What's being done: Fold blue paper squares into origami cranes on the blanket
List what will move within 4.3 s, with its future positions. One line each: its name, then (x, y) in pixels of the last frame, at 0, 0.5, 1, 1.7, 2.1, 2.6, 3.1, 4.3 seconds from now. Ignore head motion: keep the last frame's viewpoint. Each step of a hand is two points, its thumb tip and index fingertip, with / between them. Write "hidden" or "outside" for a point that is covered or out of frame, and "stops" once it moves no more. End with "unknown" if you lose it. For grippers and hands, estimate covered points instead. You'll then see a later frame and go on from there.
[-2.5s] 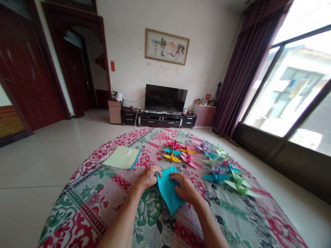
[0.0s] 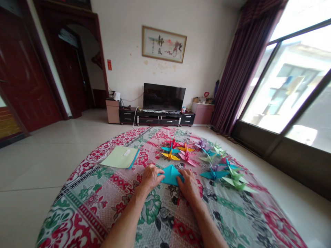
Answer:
blue origami paper sheet: (171, 175) (171, 175) (171, 178) (174, 174) (173, 176) (171, 179) (172, 181) (169, 168)
left hand: (164, 176)/(164, 174) (163, 175)/(164, 172) (163, 174)/(166, 170) (168, 170)/(166, 159) (171, 169)/(171, 164) (171, 171)/(169, 172) (171, 171)/(169, 173) (164, 160)/(163, 161)
right hand: (179, 177)/(178, 173) (179, 175)/(179, 173) (179, 178)/(180, 171) (179, 175)/(176, 167) (178, 176)/(172, 169) (177, 176)/(172, 170) (175, 174)/(173, 177) (182, 169)/(182, 164)

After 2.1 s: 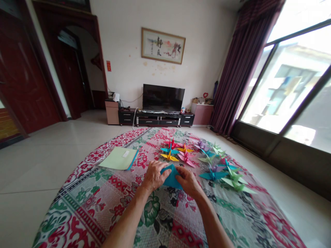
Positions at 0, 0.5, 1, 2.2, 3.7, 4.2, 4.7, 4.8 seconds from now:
blue origami paper sheet: (172, 177) (170, 180) (170, 182) (168, 169) (163, 171) stops
left hand: (170, 170)/(169, 165) (169, 172)/(168, 173) (170, 172)/(168, 174) (163, 161)/(162, 162) (158, 161)/(158, 162) (159, 161)/(158, 162) stops
right hand: (177, 177)/(171, 170) (176, 177)/(171, 171) (174, 175)/(172, 178) (180, 170)/(181, 165) (182, 172)/(178, 170) (185, 173)/(179, 172) stops

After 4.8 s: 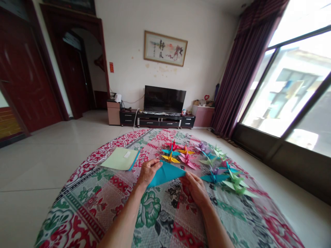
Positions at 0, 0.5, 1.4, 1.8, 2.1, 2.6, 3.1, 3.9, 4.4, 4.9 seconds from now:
blue origami paper sheet: (166, 173) (166, 175) (172, 179) (177, 171) (176, 172) (177, 173) (177, 173) (176, 175) (175, 183) (179, 184)
left hand: (162, 163)/(161, 166) (163, 163)/(163, 165) (169, 168)/(170, 166) (169, 172)/(170, 166) (167, 168)/(166, 172) (163, 164)/(163, 168) (159, 162)/(160, 166) (170, 170)/(170, 172) (164, 170)/(160, 176) (172, 180)/(172, 184)
right hand: (187, 174)/(182, 172) (187, 172)/(184, 172) (177, 172)/(177, 175) (183, 167)/(184, 169) (183, 167)/(182, 168) (183, 167)/(183, 168) (183, 167)/(182, 168) (180, 168)/(180, 166) (178, 175)/(178, 177) (176, 174)/(177, 176)

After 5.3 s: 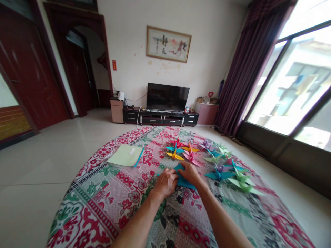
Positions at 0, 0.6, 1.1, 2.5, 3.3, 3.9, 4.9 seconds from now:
blue origami paper sheet: (183, 180) (180, 173) (183, 178) (175, 176) (176, 176) (180, 176) (179, 176)
left hand: (177, 179)/(179, 181) (177, 180)/(179, 178) (177, 181)/(179, 178) (162, 176)/(164, 166) (153, 170)/(159, 165) (174, 178)/(172, 173) (173, 178)/(172, 170)
right hand: (181, 170)/(179, 167) (182, 181)/(182, 178) (200, 187)/(196, 181) (185, 183)/(182, 181) (186, 183)/(190, 176) (187, 183)/(189, 176) (189, 183)/(189, 178)

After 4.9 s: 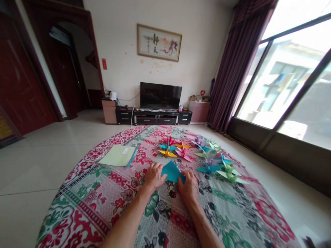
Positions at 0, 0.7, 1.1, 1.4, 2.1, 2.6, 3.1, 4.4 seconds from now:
blue origami paper sheet: (172, 172) (172, 171) (172, 171) (173, 171) (174, 169) (175, 165) (175, 164) (168, 169)
left hand: (166, 174)/(165, 167) (165, 168)/(166, 160) (165, 165)/(168, 159) (165, 166)/(169, 162) (163, 169)/(168, 167) (156, 171)/(163, 167) (156, 169)/(161, 166) (154, 170)/(159, 168)
right hand: (181, 178)/(180, 173) (180, 172)/(178, 174) (176, 172)/(175, 173) (177, 172)/(176, 173) (178, 171)/(176, 169) (183, 170)/(182, 170) (180, 172)/(180, 167) (174, 184)/(169, 181)

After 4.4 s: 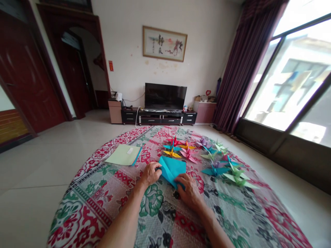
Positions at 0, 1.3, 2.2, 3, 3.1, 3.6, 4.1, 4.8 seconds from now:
left hand: (159, 171)/(163, 169) (159, 164)/(164, 162) (162, 164)/(165, 164) (163, 164)/(166, 163) (163, 164)/(166, 163) (162, 164)/(166, 163) (162, 163)/(165, 160) (162, 163)/(165, 159)
right hand: (179, 185)/(174, 183) (172, 187)/(166, 187) (173, 191)/(172, 185) (174, 192)/(168, 184) (173, 192)/(167, 185) (173, 191)/(167, 189) (173, 191)/(167, 189) (173, 191)/(166, 191)

